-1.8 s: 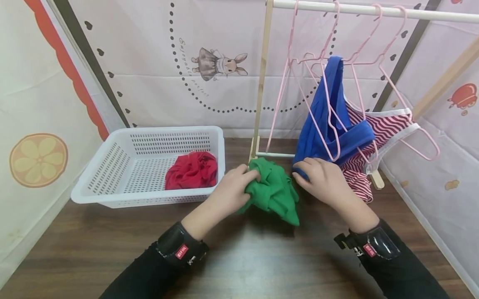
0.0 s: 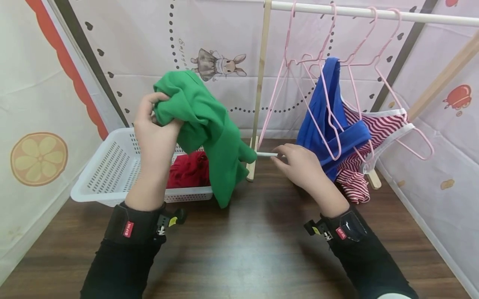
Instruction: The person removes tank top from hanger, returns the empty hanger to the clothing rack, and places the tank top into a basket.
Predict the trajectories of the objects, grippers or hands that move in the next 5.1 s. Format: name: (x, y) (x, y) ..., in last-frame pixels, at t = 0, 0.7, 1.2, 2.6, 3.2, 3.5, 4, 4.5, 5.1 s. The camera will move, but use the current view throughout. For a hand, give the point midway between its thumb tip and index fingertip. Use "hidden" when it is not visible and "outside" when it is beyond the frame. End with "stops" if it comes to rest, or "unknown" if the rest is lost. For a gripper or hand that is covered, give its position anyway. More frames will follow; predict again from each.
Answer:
green tank top: (206, 125) (158, 94) (146, 90) (194, 148) (192, 153) (178, 141) stops
left hand: (168, 104) (114, 69) (110, 63) (165, 130) (163, 137) (164, 136) (180, 137) (194, 143) (206, 144)
right hand: (263, 156) (260, 157) (257, 158) (257, 163) (259, 163) (260, 163) (260, 170) (276, 179) (300, 168)

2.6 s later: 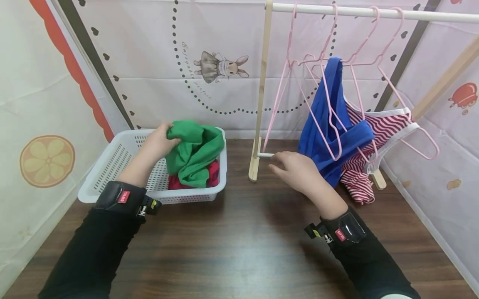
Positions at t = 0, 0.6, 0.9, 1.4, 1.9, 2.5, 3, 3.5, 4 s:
green tank top: (196, 149) (194, 154) (179, 144) stops
left hand: (169, 132) (166, 139) (168, 138) (183, 138) (198, 145) (209, 145) (213, 143) (215, 146) (215, 149)
right hand: (260, 163) (262, 164) (262, 164) (262, 171) (279, 179) (303, 169) (342, 134) (346, 129) (350, 128)

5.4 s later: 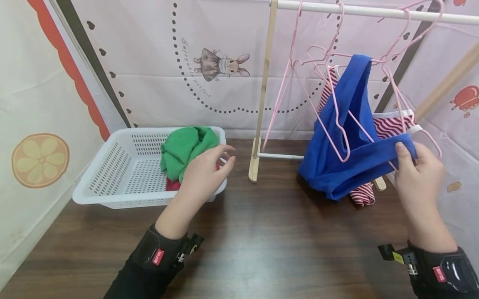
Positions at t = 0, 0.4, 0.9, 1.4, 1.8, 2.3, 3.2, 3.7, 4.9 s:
blue tank top: (344, 143) (352, 143) (362, 144) (365, 146) (368, 148) (366, 148) (332, 152) (309, 165) (280, 191)
pink plastic hanger: (386, 73) (412, 75) (443, 80) (452, 82) (459, 83) (458, 85) (381, 72) (319, 86) (257, 137)
left hand: (226, 155) (228, 157) (227, 157) (224, 156) (217, 151) (209, 144) (195, 138) (199, 140) (215, 144)
right hand: (386, 147) (401, 160) (416, 166) unknown

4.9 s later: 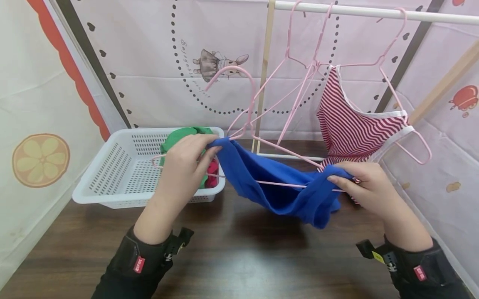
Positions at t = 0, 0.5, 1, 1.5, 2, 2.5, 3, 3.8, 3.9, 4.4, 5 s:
blue tank top: (277, 191) (275, 192) (274, 194) (274, 194) (273, 200) (273, 199) (274, 197) (275, 196) (275, 196) (275, 195) (278, 197)
pink plastic hanger: (253, 137) (252, 139) (264, 145) (262, 146) (285, 156) (292, 156) (307, 155) (327, 155) (330, 155) (337, 154) (333, 153)
left hand: (212, 144) (210, 145) (224, 151) (234, 155) (253, 168) (245, 165) (229, 158) (209, 154) (208, 154) (205, 154) (213, 150)
right hand: (319, 176) (307, 167) (291, 157) (280, 155) (269, 164) (279, 161) (294, 158) (315, 154) (317, 154) (327, 153) (320, 152)

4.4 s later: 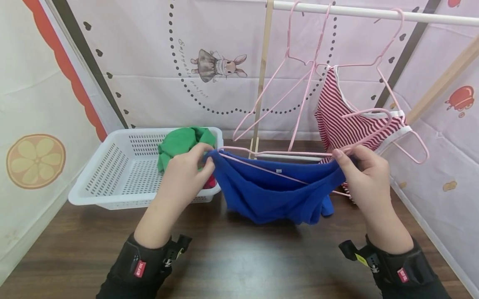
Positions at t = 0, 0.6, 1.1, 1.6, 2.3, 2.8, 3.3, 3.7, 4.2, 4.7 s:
blue tank top: (274, 195) (277, 198) (286, 203) (286, 204) (289, 203) stops
pink plastic hanger: (335, 154) (331, 153) (322, 154) (315, 156) (296, 140) (290, 133) (285, 126) (277, 125) (261, 120) (250, 117)
left hand: (203, 154) (211, 150) (215, 158) (209, 166) (190, 159) (182, 160) (175, 157) (169, 155) (151, 151) (137, 149)
right hand: (325, 153) (319, 151) (308, 153) (300, 157) (299, 155) (308, 154) (317, 156) (319, 159) (323, 158) (327, 159)

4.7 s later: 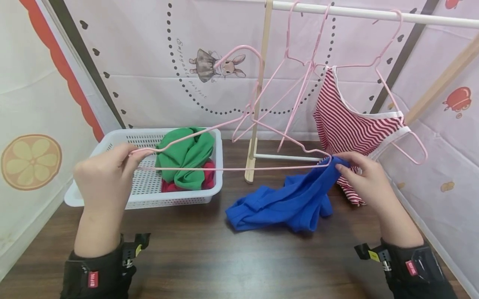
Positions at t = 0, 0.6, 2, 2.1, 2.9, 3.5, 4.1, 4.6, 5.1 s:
pink plastic hanger: (249, 117) (249, 119) (268, 134) (270, 134) (314, 113) (372, 85) (413, 80) (447, 83) (426, 75)
left hand: (135, 150) (134, 153) (157, 158) (157, 158) (158, 153) (184, 155) (203, 162) (214, 167) (218, 169)
right hand: (326, 160) (322, 162) (319, 178) (322, 178) (356, 171) (379, 168) (396, 169) (410, 171) (403, 162)

